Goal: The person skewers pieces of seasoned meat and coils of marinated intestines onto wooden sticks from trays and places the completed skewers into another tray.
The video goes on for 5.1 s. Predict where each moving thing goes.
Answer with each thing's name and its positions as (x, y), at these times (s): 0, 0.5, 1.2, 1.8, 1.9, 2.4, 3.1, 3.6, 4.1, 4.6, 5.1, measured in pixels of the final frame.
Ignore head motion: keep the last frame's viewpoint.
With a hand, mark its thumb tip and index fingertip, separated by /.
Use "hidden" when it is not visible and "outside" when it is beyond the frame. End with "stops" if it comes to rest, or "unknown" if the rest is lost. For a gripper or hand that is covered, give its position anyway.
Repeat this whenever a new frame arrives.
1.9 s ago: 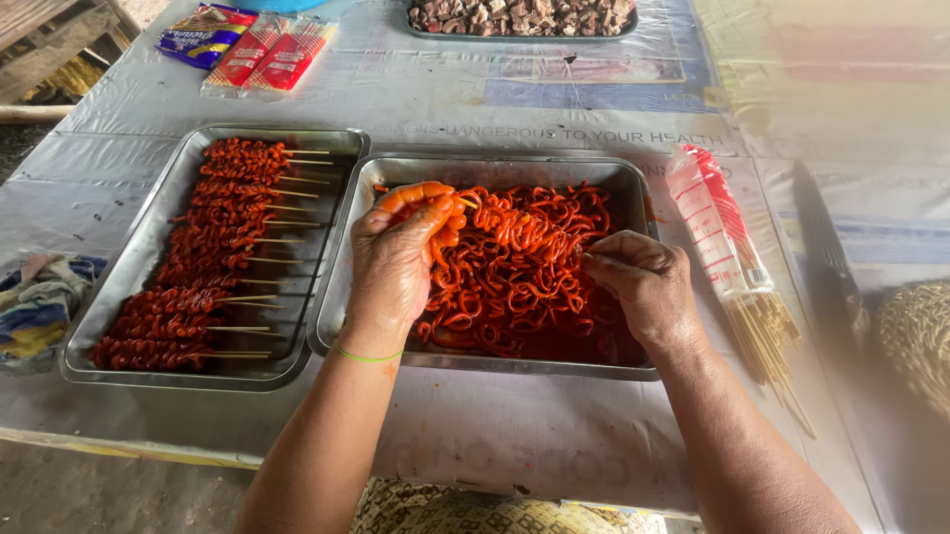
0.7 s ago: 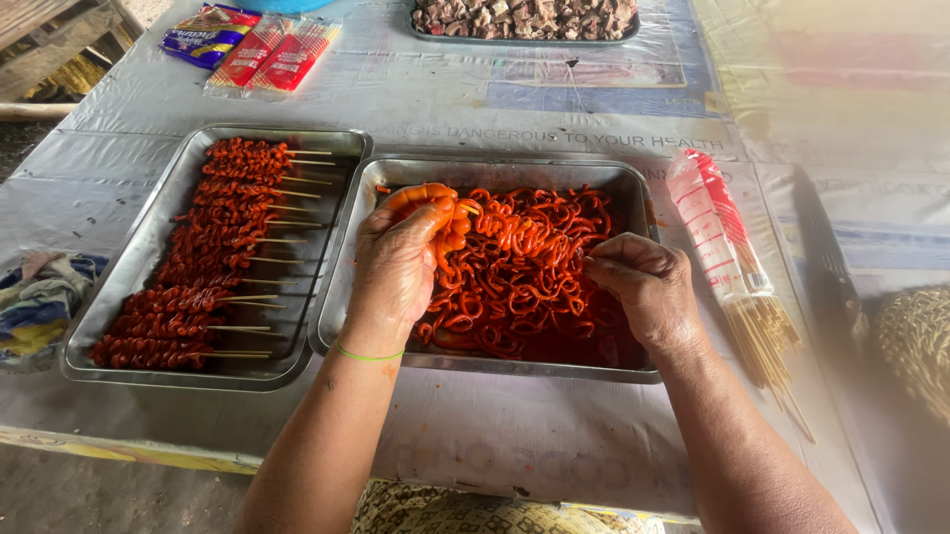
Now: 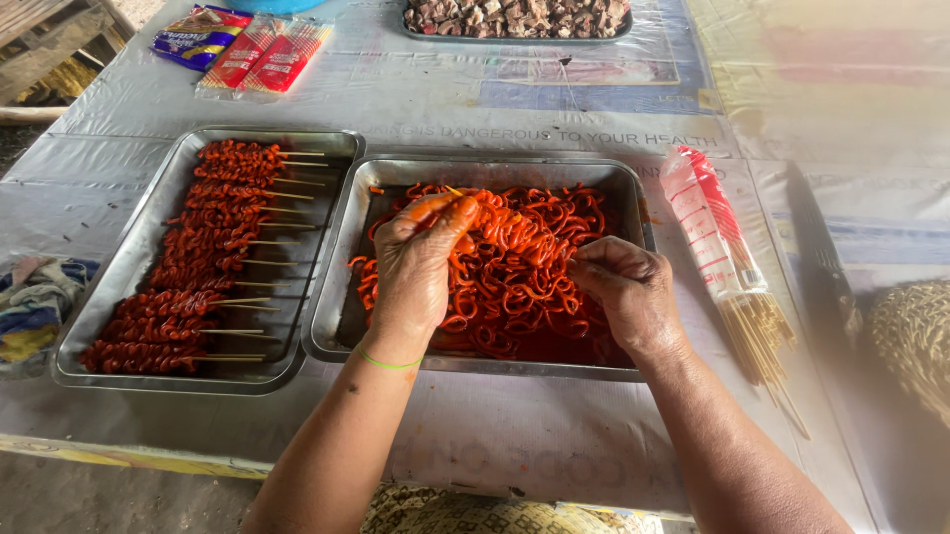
wooden skewer with red marinated intestine: (517, 233) (528, 222) (528, 226) (515, 232) (518, 232) (515, 232) (534, 232) (532, 239) (530, 238) (539, 233) (537, 233)
left hand: (465, 206)/(467, 194) (454, 218)/(461, 205) (449, 199)/(455, 184) (429, 199)/(429, 185) (429, 200)/(428, 185) (437, 201)/(436, 188) (457, 208)/(478, 216) (471, 234)/(482, 213) (442, 212)/(450, 196) (443, 215)/(448, 196) (463, 226)/(457, 197)
right hand: (573, 265)/(571, 262) (584, 257)/(588, 256) (589, 254)/(587, 251) (581, 262)/(581, 260) (583, 261)/(581, 259) (582, 266)/(581, 264) (596, 259)/(601, 246) (594, 264)/(602, 250) (599, 256)/(605, 242) (612, 259)/(618, 242) (612, 256)/(617, 243)

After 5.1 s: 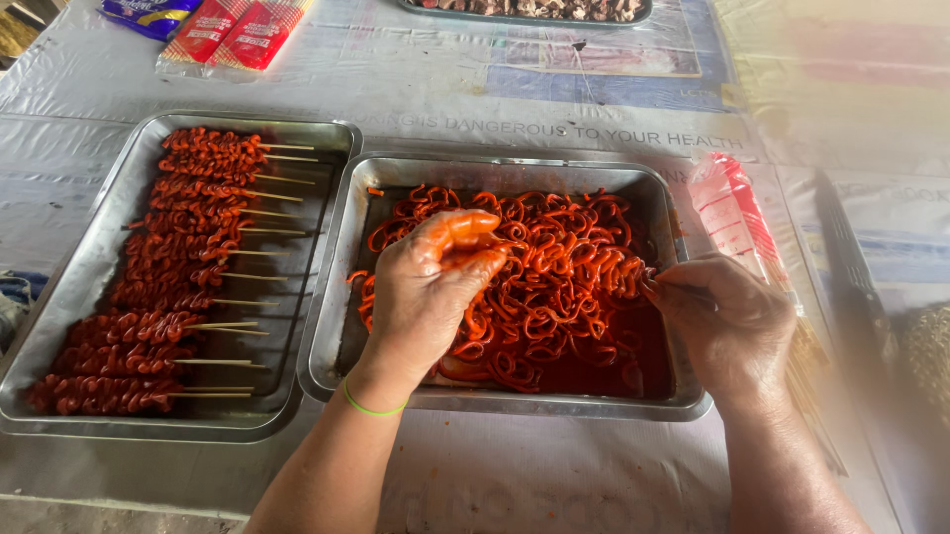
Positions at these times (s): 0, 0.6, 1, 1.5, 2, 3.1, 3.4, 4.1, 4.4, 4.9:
wooden skewer with red marinated intestine: (582, 266) (579, 261) (566, 265) (544, 267) (564, 239) (563, 258) (547, 258) (573, 237) (563, 251) (557, 252)
left hand: (497, 256)/(491, 222) (479, 240)/(475, 212) (475, 238)/(482, 219) (491, 245)/(491, 231) (487, 236)/(500, 230) (468, 227)/(472, 213) (486, 238)/(485, 221) (477, 227)/(486, 220) (463, 222)/(466, 212) (459, 225)/(459, 209)
right hand: (661, 292)/(669, 278) (657, 290)/(668, 277) (635, 292)/(641, 277) (600, 310)/(600, 299) (628, 285)/(619, 276) (628, 293)/(637, 282) (610, 299)/(617, 290) (643, 277)/(639, 267) (632, 285)/(640, 274) (628, 288)/(633, 280)

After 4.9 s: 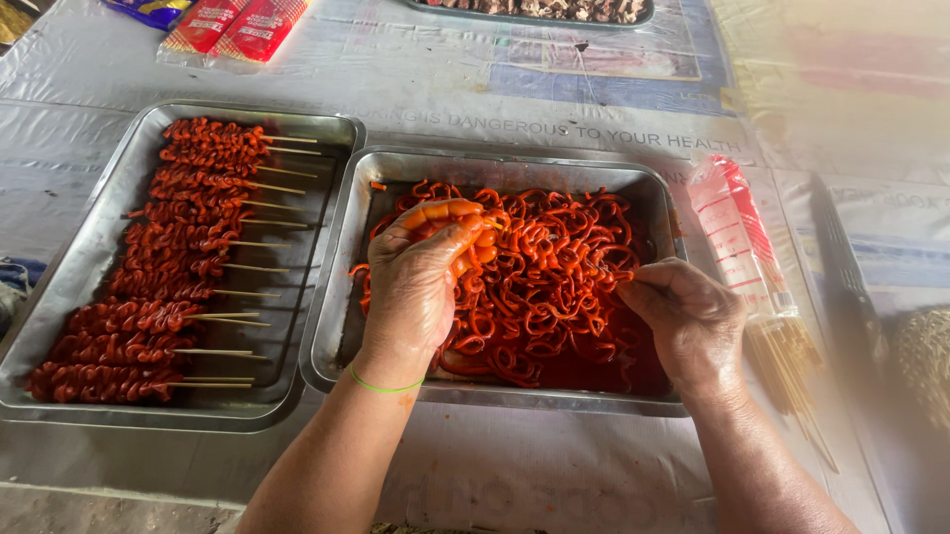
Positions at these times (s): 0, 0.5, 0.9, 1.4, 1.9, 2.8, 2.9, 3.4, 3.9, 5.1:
wooden skewer with red marinated intestine: (560, 251) (546, 254) (550, 255) (569, 238) (557, 253) (553, 260) (554, 262) (540, 258) (539, 259) (550, 257)
left hand: (465, 221)/(465, 205) (473, 227)/(476, 208) (495, 235)/(505, 216) (476, 222)/(491, 215) (482, 221)/(474, 209) (472, 223)/(481, 222) (471, 225)/(482, 225) (479, 227)/(485, 209) (492, 232)/(500, 219) (458, 221)/(461, 204)
right hand: (627, 287)/(633, 280) (609, 297)/(615, 288) (606, 300)/(601, 290) (631, 283)/(625, 277) (630, 288)/(626, 279) (623, 293)/(616, 292) (622, 294)/(613, 291) (606, 301)/(599, 297) (600, 305)/(600, 294) (618, 295)/(623, 283)

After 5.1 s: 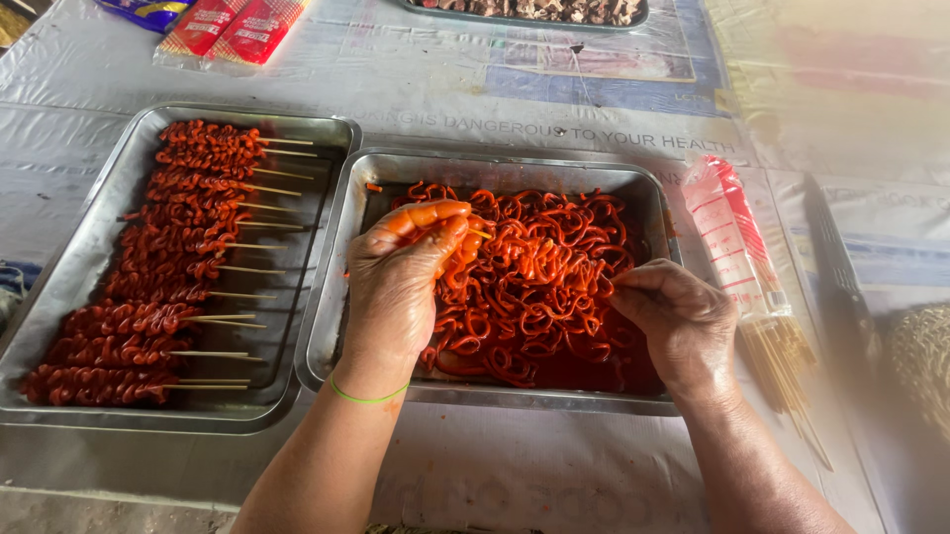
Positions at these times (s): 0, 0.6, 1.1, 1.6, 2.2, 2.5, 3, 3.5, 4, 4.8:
wooden skewer with red marinated intestine: (545, 258) (542, 261) (537, 258) (555, 241) (553, 259) (548, 260) (548, 260) (549, 262) (540, 256) (551, 257)
left hand: (453, 224)/(455, 206) (461, 228)/(467, 213) (475, 237)/(473, 217) (479, 238)/(483, 222) (459, 225)/(457, 205) (465, 228)/(465, 208) (458, 228)/(459, 209) (462, 229)/(467, 212) (489, 239)/(487, 221) (463, 228)/(466, 209)
right hand: (613, 296)/(618, 283) (609, 300)/(613, 289) (594, 303)/(593, 295) (613, 288)/(610, 283) (619, 294)/(614, 287) (618, 298)/(612, 289) (618, 299)/(613, 288) (618, 301)/(613, 290) (606, 302)/(602, 293) (619, 292)/(632, 285)

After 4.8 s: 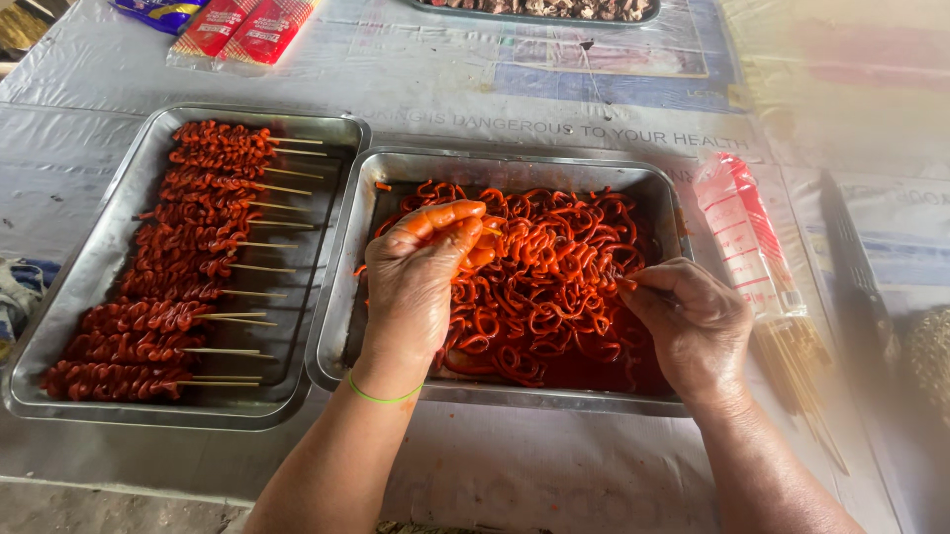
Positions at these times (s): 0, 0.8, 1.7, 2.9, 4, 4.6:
wooden skewer with red marinated intestine: (557, 254) (549, 251) (572, 239) (567, 249) (558, 257) (553, 261)
left hand: (468, 226)/(472, 206) (464, 222)/(473, 205) (490, 241)/(499, 223) (472, 227)/(474, 209) (487, 237)/(490, 215) (486, 229)/(494, 211)
right hand: (626, 288)/(640, 282) (615, 296)/(621, 287) (628, 285)/(622, 279) (639, 288)/(651, 276) (624, 291)/(637, 284) (618, 294)/(630, 287)

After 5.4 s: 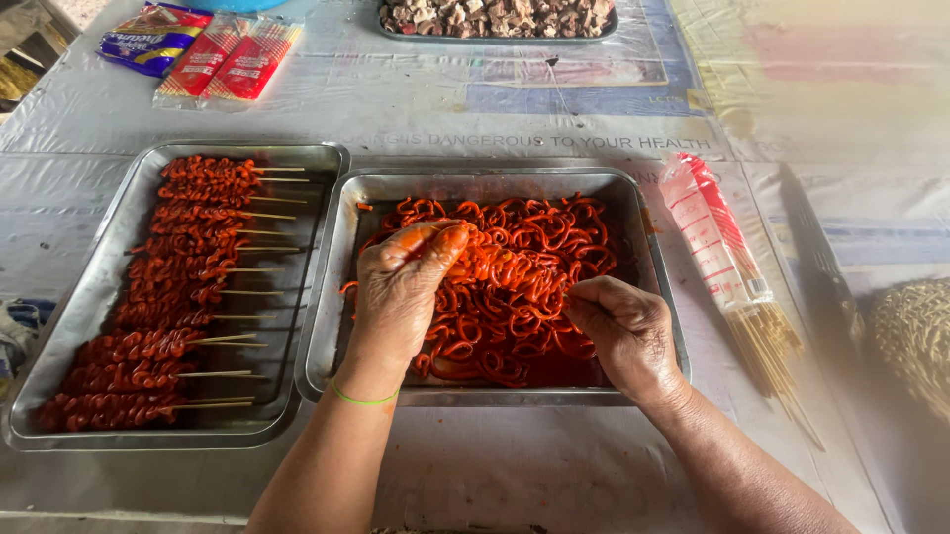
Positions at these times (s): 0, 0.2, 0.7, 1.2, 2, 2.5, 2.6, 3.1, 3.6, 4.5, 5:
wooden skewer with red marinated intestine: (508, 268) (508, 270) (500, 258) (493, 257) (500, 262) (506, 265) (505, 268) (507, 273) (508, 273) (511, 275) (537, 251)
left hand: (457, 238)/(461, 223) (465, 239)/(471, 228) (491, 266)/(489, 239) (530, 291)/(533, 273) (492, 272)/(493, 253) (479, 258)/(474, 250) (481, 264)/(480, 248) (456, 252)/(457, 233) (477, 258)/(480, 258) (480, 253)/(488, 257) (440, 237)/(452, 226)
right hand: (568, 307)/(568, 300) (569, 308)/(568, 300) (564, 304)/(561, 300) (560, 311)/(557, 307) (567, 311)/(560, 308) (570, 310)/(562, 308) (568, 311)/(562, 312) (569, 311)/(563, 311) (571, 310)/(563, 309) (574, 310)/(567, 307) (606, 283)/(605, 278)

